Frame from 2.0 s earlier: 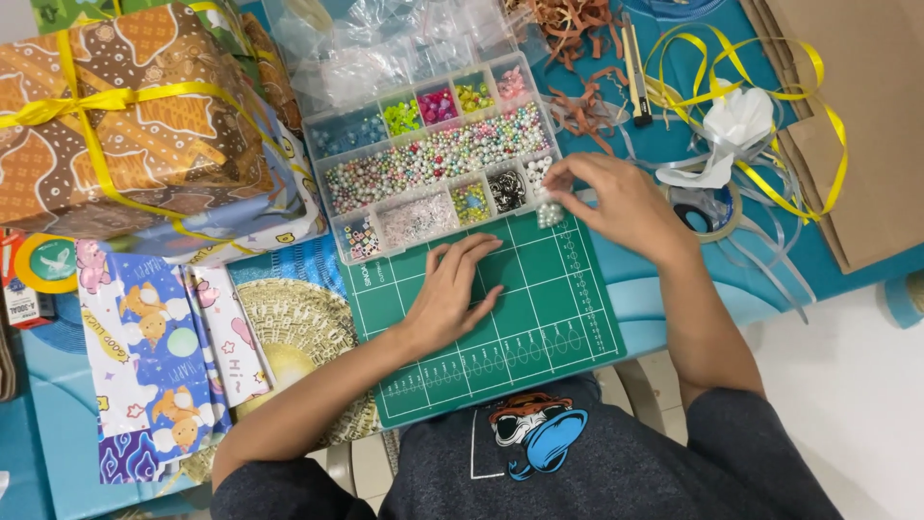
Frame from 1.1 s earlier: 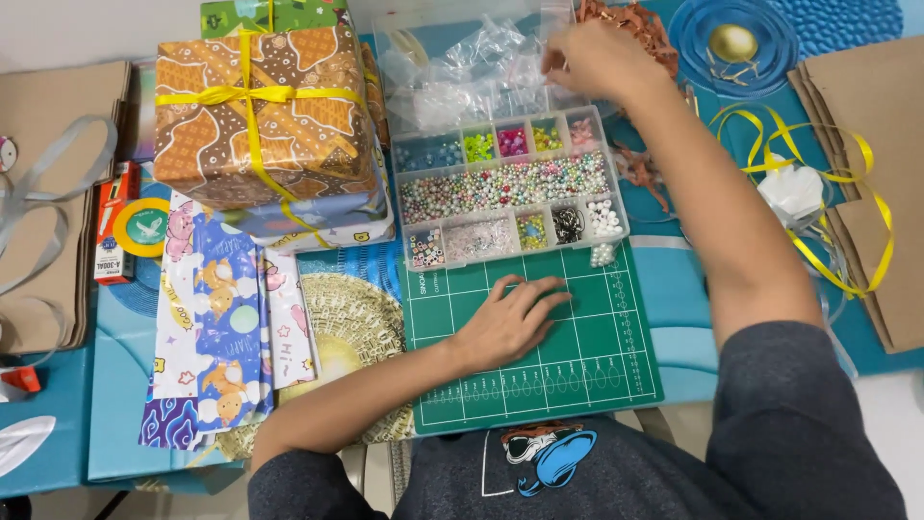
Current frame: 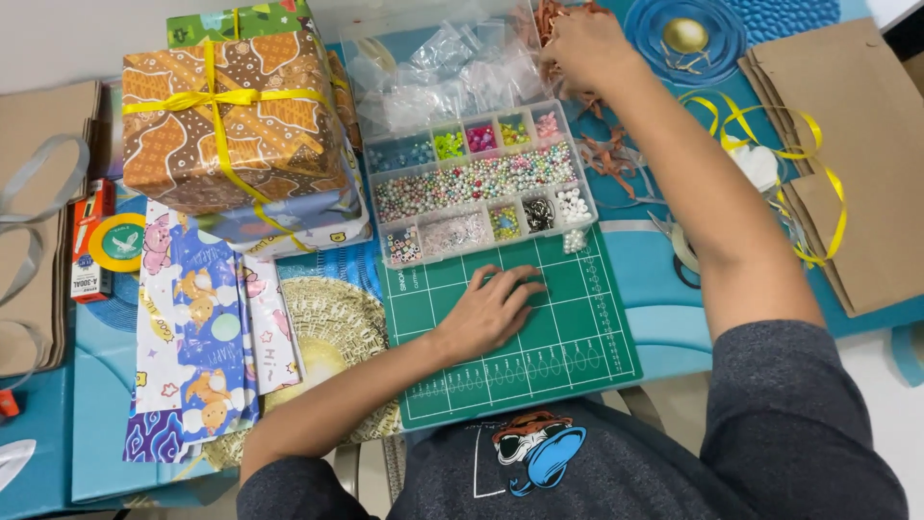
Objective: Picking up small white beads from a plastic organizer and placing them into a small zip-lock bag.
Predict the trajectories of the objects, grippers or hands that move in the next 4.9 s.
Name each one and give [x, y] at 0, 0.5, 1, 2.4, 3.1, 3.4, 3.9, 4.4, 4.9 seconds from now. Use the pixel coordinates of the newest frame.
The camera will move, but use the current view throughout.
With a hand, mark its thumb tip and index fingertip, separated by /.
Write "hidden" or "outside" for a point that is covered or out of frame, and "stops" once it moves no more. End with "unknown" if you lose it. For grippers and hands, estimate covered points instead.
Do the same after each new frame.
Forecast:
small clear zip-lock bag: hidden [526, 171] [497, 298] [505, 296] [505, 295] [492, 297] [503, 301] [505, 316] [501, 308]
left hand: [534, 308]/[543, 286] [508, 286]/[524, 272] [499, 287]/[514, 276] [516, 328]/[520, 279] [517, 318]/[506, 280] [517, 314]/[505, 284] [503, 283]/[527, 289] [513, 305]/[532, 297] [501, 287]/[525, 289]
right hand: [562, 81]/[550, 71] [531, 151]/[527, 149] [501, 275]/[493, 272] [518, 290]/[511, 287] [522, 306]/[512, 295] [506, 312]/[495, 298] [513, 288]/[517, 298] [511, 301]/[507, 316] [516, 288]/[515, 292]

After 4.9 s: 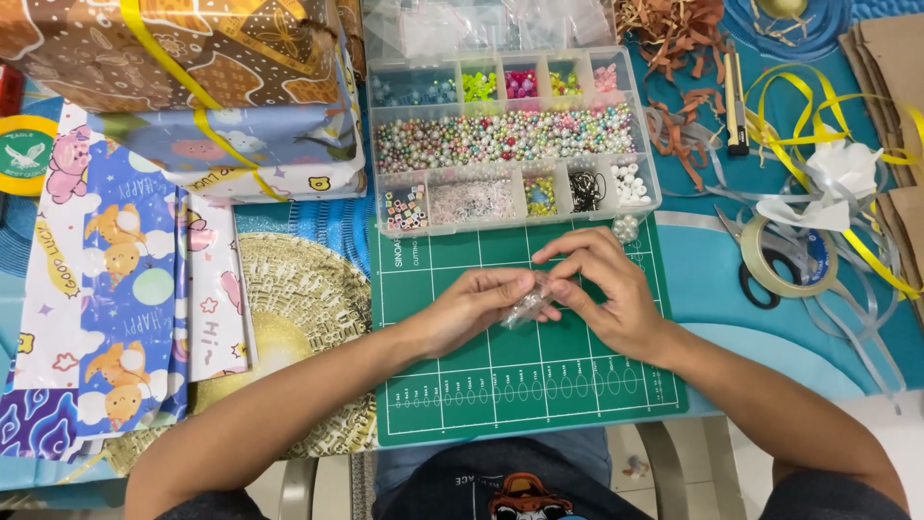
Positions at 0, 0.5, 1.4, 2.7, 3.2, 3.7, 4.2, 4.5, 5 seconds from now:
small clear zip-lock bag: [525, 306] [530, 300] [529, 295] [534, 297] [537, 291] [535, 287] [531, 287] [529, 288] [527, 281]
left hand: [530, 279]/[559, 285] [530, 279]/[560, 281] [531, 275]/[561, 278] [532, 277]/[565, 276] [528, 272]/[563, 273] [527, 270]/[564, 272] [526, 268]/[562, 268] [525, 267]/[559, 268] [518, 261]/[552, 263]
right hand: [551, 283]/[546, 288] [543, 285]/[546, 282] [543, 289]/[548, 279] [601, 227]/[603, 217] [600, 123]/[597, 128] [581, 135]/[578, 122] [591, 125]/[595, 118] [560, 223]/[560, 214] [553, 256]/[542, 255]

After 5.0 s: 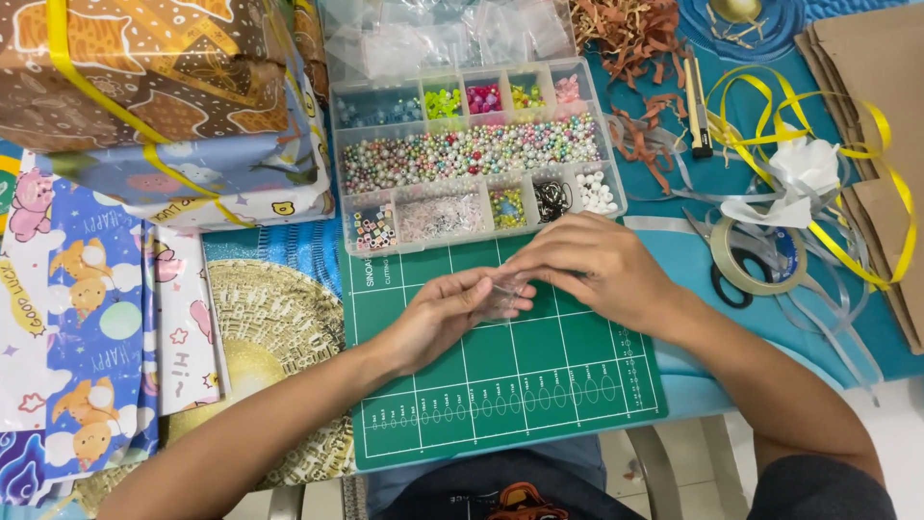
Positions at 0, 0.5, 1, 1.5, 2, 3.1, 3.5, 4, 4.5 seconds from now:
right hand: [521, 273]/[510, 272] [520, 275]/[504, 271] [565, 183]/[558, 178] [569, 166]/[552, 162] [563, 166]/[551, 165] [522, 268]/[507, 246] [525, 266]/[505, 253] [506, 169]/[491, 166] [502, 170]/[490, 170]

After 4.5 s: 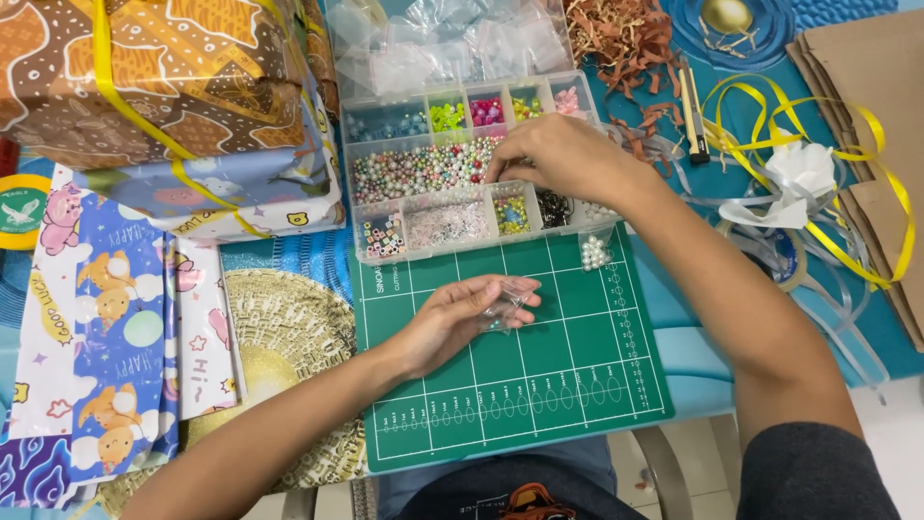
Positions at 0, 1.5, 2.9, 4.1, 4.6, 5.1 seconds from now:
right hand: [506, 180]/[494, 180] [534, 272]/[521, 257] [541, 185]/[549, 179] [526, 283]/[512, 248] [526, 280]/[508, 248] [545, 208]/[526, 203]

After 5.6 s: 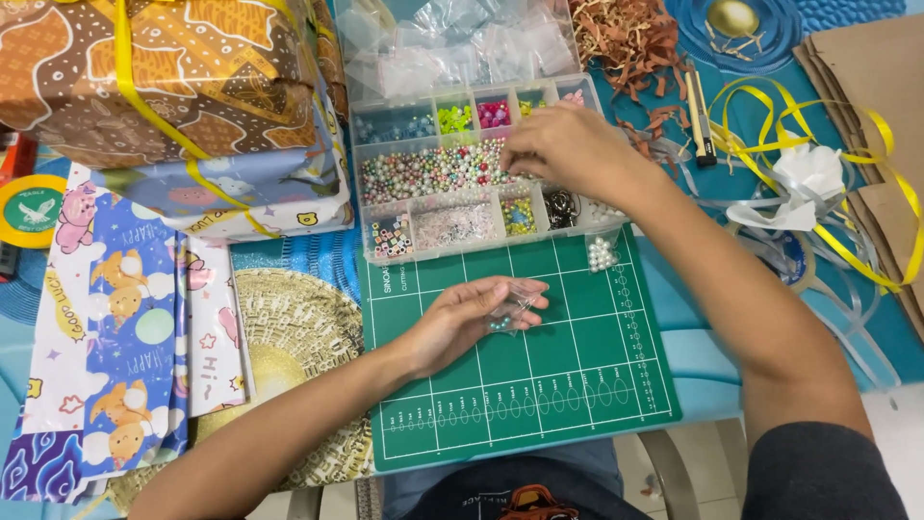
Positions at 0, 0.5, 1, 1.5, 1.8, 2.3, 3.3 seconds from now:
right hand: [512, 173]/[511, 167] [523, 167]/[513, 161] [515, 168]/[510, 158] [536, 273]/[535, 241] [538, 281]/[532, 259] [532, 285]/[524, 265] [535, 173]/[531, 177]

